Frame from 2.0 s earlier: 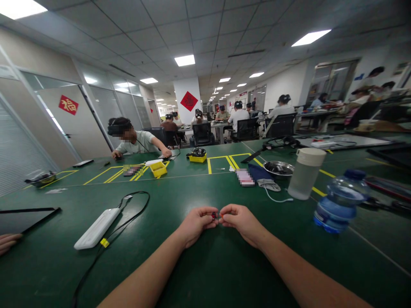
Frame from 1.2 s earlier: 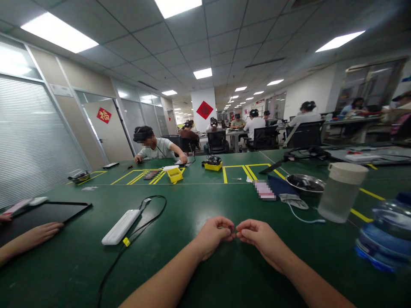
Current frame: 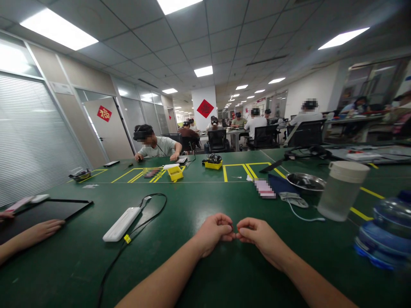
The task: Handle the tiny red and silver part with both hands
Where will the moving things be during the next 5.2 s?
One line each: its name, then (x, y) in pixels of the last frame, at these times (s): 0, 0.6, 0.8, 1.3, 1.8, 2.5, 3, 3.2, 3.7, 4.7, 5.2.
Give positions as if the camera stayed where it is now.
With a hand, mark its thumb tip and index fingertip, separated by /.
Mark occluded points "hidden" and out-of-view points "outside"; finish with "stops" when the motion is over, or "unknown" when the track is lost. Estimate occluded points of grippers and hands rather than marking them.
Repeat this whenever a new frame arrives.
left hand: (234, 230)/(232, 223) (234, 233)/(234, 224) (234, 232)/(235, 223) (235, 234)/(235, 224) (235, 235)/(236, 228) (233, 229)/(232, 225) (232, 231)/(234, 225) (234, 235)/(233, 226) (237, 236)/(236, 230) (236, 235)/(235, 228) (237, 235)/(238, 232)

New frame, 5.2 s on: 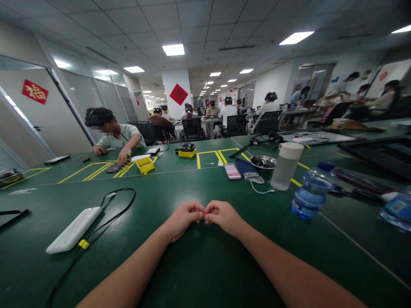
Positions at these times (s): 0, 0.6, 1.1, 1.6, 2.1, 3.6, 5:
tiny red and silver part: (204, 215) (206, 217) (206, 215) (197, 205) hidden (194, 209) hidden
left hand: (205, 216)/(206, 213) (207, 223)/(206, 212) (209, 222)/(211, 207) (197, 207)/(200, 198) (190, 200)/(191, 199) (196, 213)/(200, 204) (168, 210)/(171, 208)
right hand: (205, 217)/(205, 214) (207, 225)/(198, 215) (205, 223)/(203, 216) (206, 219)/(200, 206) (207, 219)/(201, 208) (206, 221)/(199, 209) (205, 222)/(201, 220)

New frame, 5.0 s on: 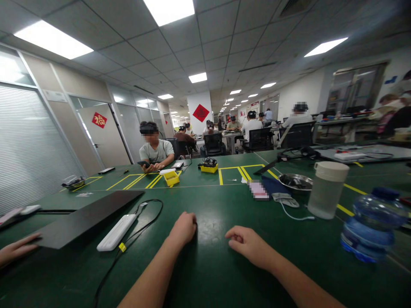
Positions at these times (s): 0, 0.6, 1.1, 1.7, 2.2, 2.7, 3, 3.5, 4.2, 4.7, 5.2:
tiny red and silver part: hidden (233, 234) (232, 234) (230, 230) (231, 230) (231, 232) (230, 232) (229, 231) (226, 226) (224, 222) (222, 220)
left hand: (193, 225)/(196, 223) (231, 240)/(233, 226) (232, 238)/(233, 233) (229, 234)/(231, 228) (231, 232)/(231, 228) (231, 232)/(231, 228) (231, 232)/(232, 228) (230, 231)/(233, 227) (216, 213)/(226, 222) (209, 208)/(223, 218) (206, 207)/(221, 217)
right hand: (231, 243)/(227, 240) (241, 237)/(239, 235) (237, 235)/(233, 235) (235, 230)/(229, 226) (235, 233)/(233, 230) (236, 233)/(232, 232) (235, 233)/(232, 232) (238, 229)/(236, 229) (239, 223)/(236, 223) (252, 209)/(242, 216) (252, 209)/(243, 215)

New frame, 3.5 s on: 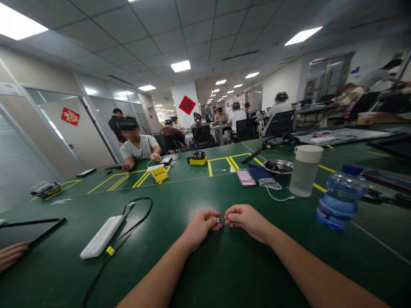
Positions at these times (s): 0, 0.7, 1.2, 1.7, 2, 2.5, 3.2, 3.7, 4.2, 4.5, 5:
tiny red and silver part: (219, 220) (215, 216) (214, 213) (212, 211) (213, 212) (210, 210) (219, 216) (219, 216) (206, 207) stops
left hand: (220, 220)/(222, 216) (205, 205)/(216, 212) (198, 201)/(213, 209) (195, 200)/(211, 208) (195, 200)/(211, 208) (195, 200)/(209, 207) (207, 211)/(217, 211) (208, 212)/(217, 212) (198, 202)/(208, 206) (190, 199)/(204, 203) (200, 202)/(206, 205)
right hand: (227, 218)/(225, 217) (228, 211)/(225, 212) (239, 197)/(231, 204) (240, 197)/(231, 203) (240, 197)/(232, 202) (242, 196)/(234, 201) (229, 212)/(224, 214) (228, 212)/(223, 215) (237, 199)/(231, 203) (241, 197)/(234, 201) (234, 203)/(231, 203)

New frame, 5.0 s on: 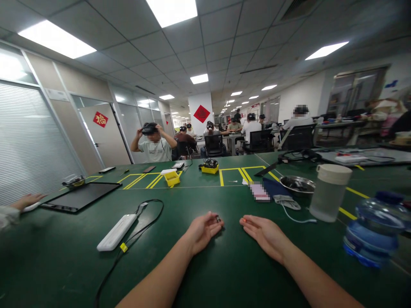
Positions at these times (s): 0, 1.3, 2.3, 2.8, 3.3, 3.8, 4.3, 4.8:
tiny red and silver part: (218, 220) (232, 234) (227, 227) (226, 229) (231, 233) stops
left hand: (213, 213)/(218, 217) (233, 235)/(231, 228) (208, 212)/(226, 222) (226, 230)/(226, 224) (230, 234)/(230, 227) (230, 238)/(230, 229) (230, 235)/(229, 228) (230, 234)/(230, 228)
right hand: (248, 219)/(244, 218) (236, 235)/(235, 233) (252, 213)/(239, 225) (241, 226)/(238, 224) (235, 236)/(234, 235) stops

